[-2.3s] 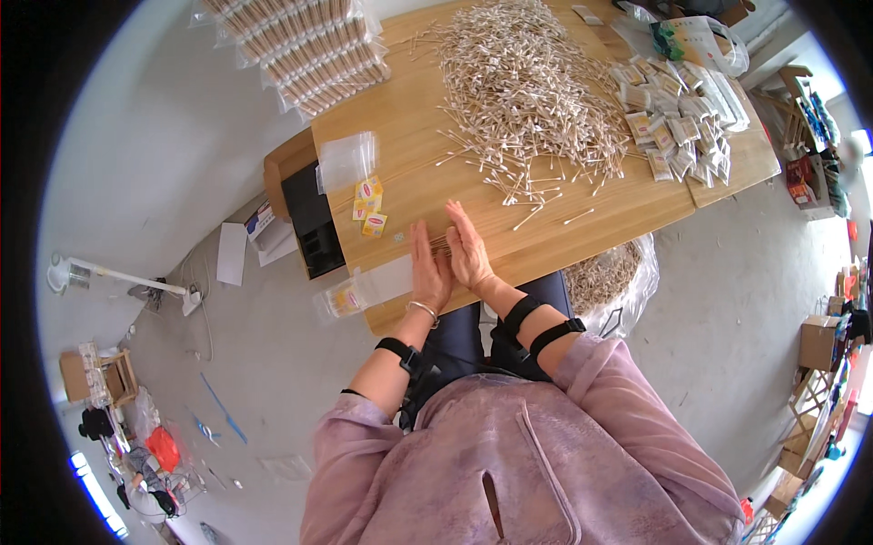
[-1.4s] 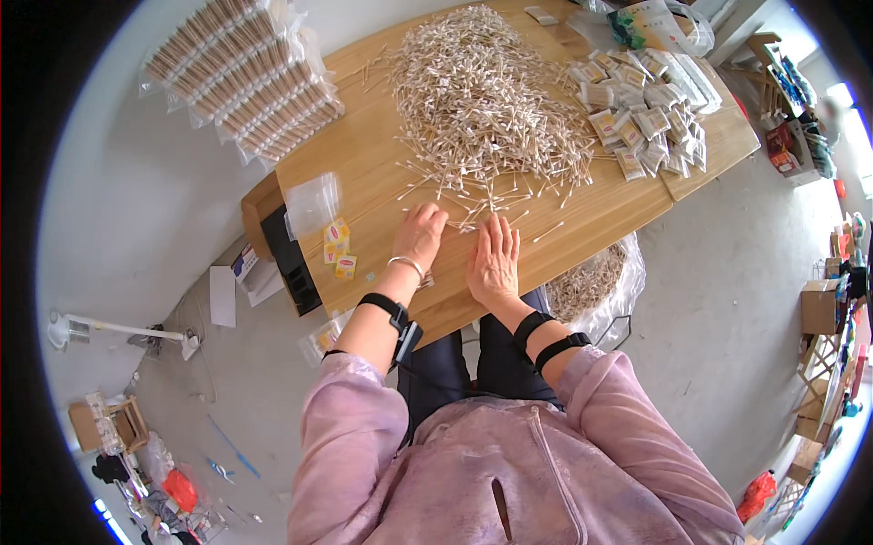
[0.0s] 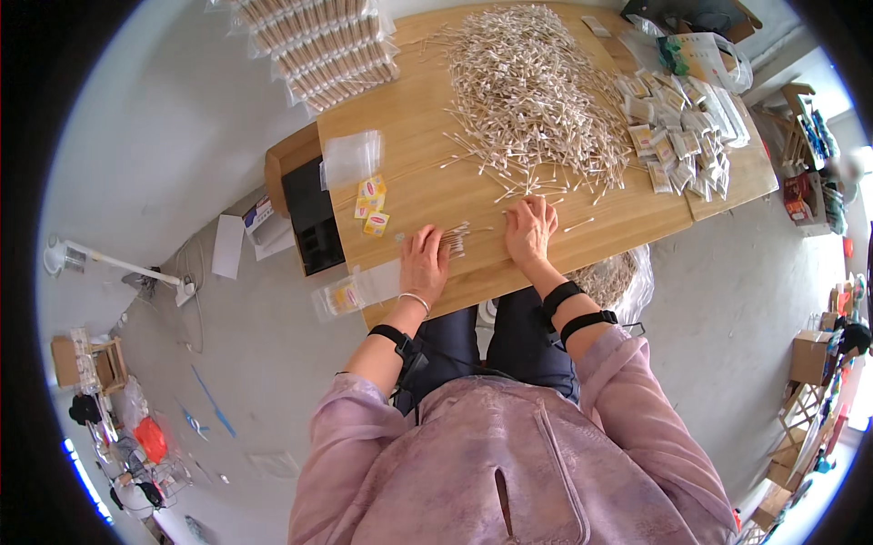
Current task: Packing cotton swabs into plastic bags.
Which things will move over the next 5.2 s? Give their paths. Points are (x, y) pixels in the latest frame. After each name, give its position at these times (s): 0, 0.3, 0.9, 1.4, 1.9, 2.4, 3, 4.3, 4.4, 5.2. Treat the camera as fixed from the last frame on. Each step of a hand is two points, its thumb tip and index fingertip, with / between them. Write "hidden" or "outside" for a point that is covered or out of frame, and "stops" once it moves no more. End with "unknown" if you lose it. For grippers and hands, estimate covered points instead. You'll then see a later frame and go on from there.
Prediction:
small bunch of cotton swabs: (452, 243) (452, 244) (456, 238) (460, 239) (446, 236) (433, 240) (416, 246) (441, 229) (443, 232) (420, 254)
left hand: (447, 248)/(441, 229) (447, 248)/(441, 229) (447, 248)/(445, 222) (448, 244)/(448, 224) (438, 244)/(438, 225) (425, 248)/(412, 217) (428, 253)/(408, 222) (450, 254)/(427, 214) (450, 257)/(428, 217) (410, 255)/(394, 234)
right hand: (508, 217)/(511, 209) (466, 216)/(466, 208) (553, 235)/(590, 232) (473, 244)/(474, 227) (474, 227)/(476, 219) (424, 238)/(424, 225) (435, 224)/(442, 193) (460, 246)/(458, 216) (458, 246)/(457, 216) (426, 277)/(429, 235)

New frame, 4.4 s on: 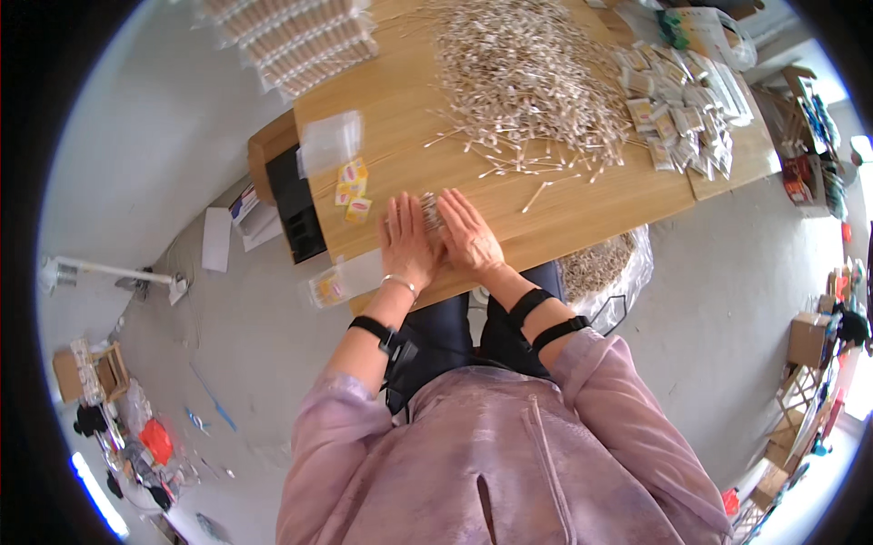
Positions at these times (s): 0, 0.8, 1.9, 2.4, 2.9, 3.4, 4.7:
small bunch of cotton swabs: (431, 214) (406, 239) (416, 231) (423, 232) (417, 234) (420, 226) (415, 216)
left hand: (439, 240)/(414, 199) (395, 240)/(378, 219) (387, 235)/(374, 216) (385, 235)/(375, 216) (383, 236)/(375, 217) (383, 236)/(377, 216) (387, 235)/(385, 215)
right hand: (447, 229)/(444, 197) (414, 263)/(416, 218) (426, 263)/(424, 217) (448, 268)/(434, 245) (427, 268)/(420, 228) (431, 287)/(425, 238) (420, 236)/(420, 194)

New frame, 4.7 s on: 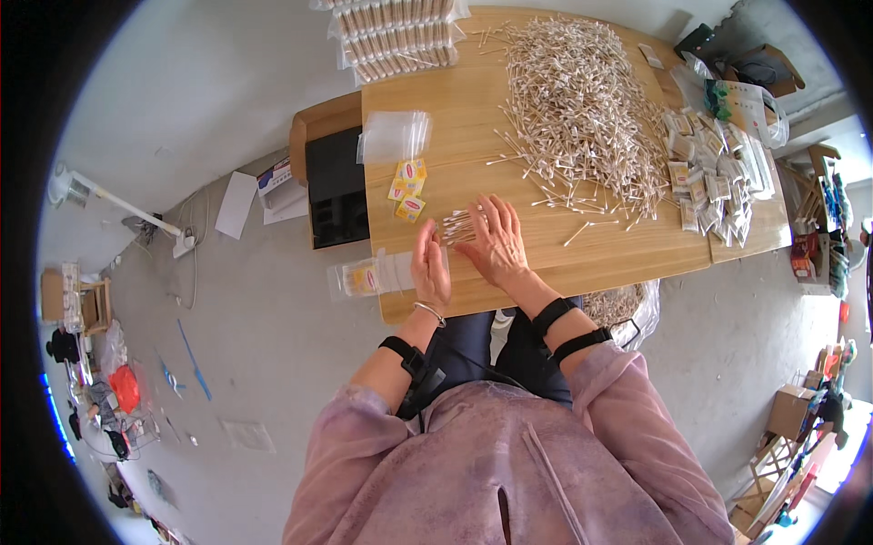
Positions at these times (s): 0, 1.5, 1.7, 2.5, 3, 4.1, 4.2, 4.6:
small bunch of cotton swabs: (460, 228) (486, 240) (488, 252) (478, 254) (471, 253) (488, 249) (489, 258) (471, 256)
left hand: (430, 240)/(429, 220) (494, 258)/(479, 211) (492, 274)/(480, 227) (476, 259)/(441, 219) (457, 253)/(431, 219) (492, 267)/(473, 221) (494, 277)/(476, 230) (467, 258)/(448, 226)
right hand: (459, 248)/(470, 208) (506, 233)/(507, 210) (501, 234)/(500, 213) (490, 208)/(488, 200) (479, 227)/(475, 221) (507, 241)/(509, 221) (508, 241)/(511, 220) (494, 236)/(494, 215)

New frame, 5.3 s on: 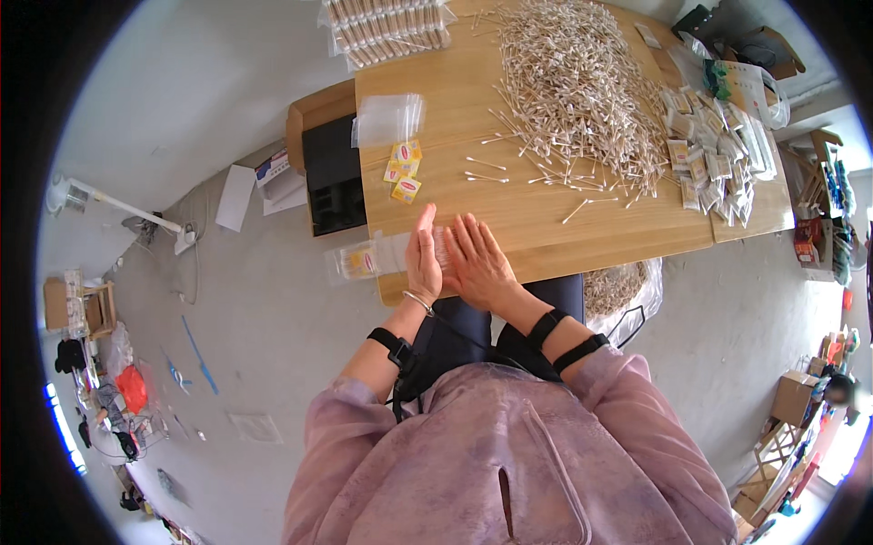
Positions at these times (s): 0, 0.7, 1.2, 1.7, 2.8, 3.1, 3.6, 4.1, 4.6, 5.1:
small bunch of cotton swabs: (443, 247) (450, 242) (436, 245) (440, 244) (434, 247) stops
left hand: (432, 228)/(426, 203) (412, 230)/(421, 205) (405, 233)/(412, 208) (402, 233)/(412, 208) (393, 236)/(402, 210) (396, 240)/(402, 212) (395, 236)/(394, 209) (387, 236)/(397, 210) unknown
right hand: (440, 275)/(450, 227) (463, 225)/(470, 197) (434, 266)/(443, 224) (455, 227)/(465, 194) (433, 289)/(439, 240) (436, 270)/(441, 228) (444, 229)/(447, 200) (435, 229)/(434, 203) (433, 271)/(440, 215) (439, 244)/(446, 204)

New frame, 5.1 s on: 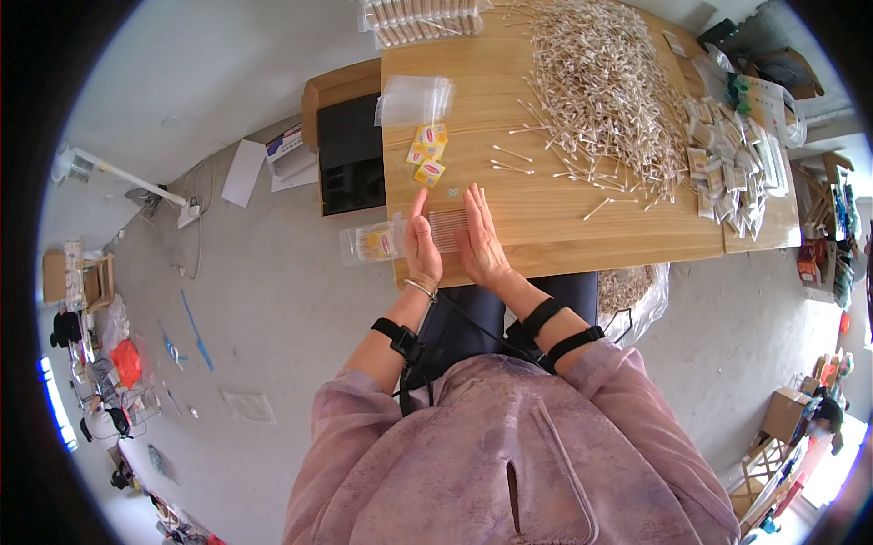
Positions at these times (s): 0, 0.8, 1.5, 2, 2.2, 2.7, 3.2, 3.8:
right hand: (458, 230)/(468, 190) (448, 258)/(469, 206) (458, 239)/(467, 197) (463, 222)/(464, 186) (451, 246)/(465, 202) (437, 260)/(456, 204) (446, 257)/(457, 201) (451, 252)/(457, 201)

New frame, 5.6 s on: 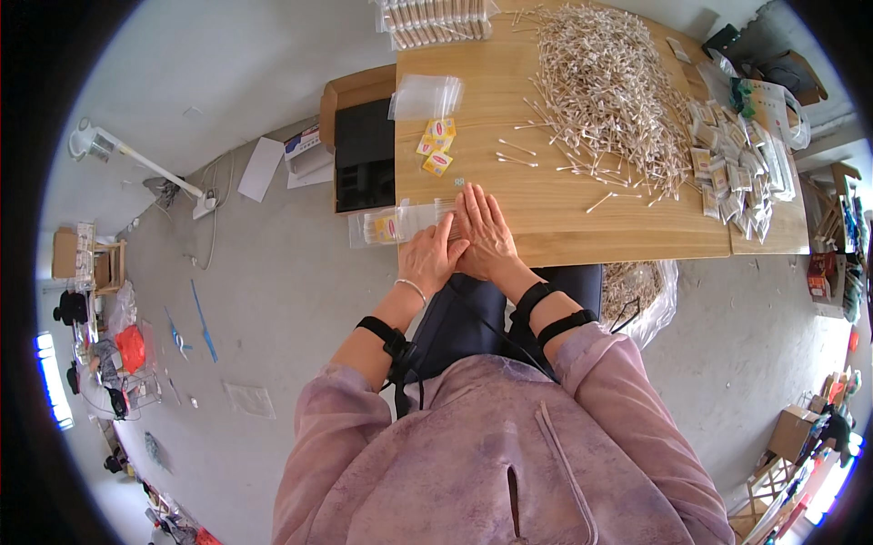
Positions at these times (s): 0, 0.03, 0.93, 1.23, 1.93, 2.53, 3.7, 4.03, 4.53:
left hand: (467, 239)/(447, 213) (467, 240)/(448, 213) (469, 233)/(446, 204) (465, 231)/(446, 205) (440, 198)/(438, 192) (425, 210)/(430, 190) (416, 213)/(416, 192) (393, 206)/(413, 191) (397, 211)/(410, 188)
right hand: (448, 248)/(463, 194) (449, 248)/(462, 194) (442, 252)/(461, 193) (439, 254)/(461, 192) (434, 259)/(461, 195) (439, 257)/(459, 206) (447, 232)/(463, 190) (452, 218)/(465, 180) (455, 221)/(467, 186)

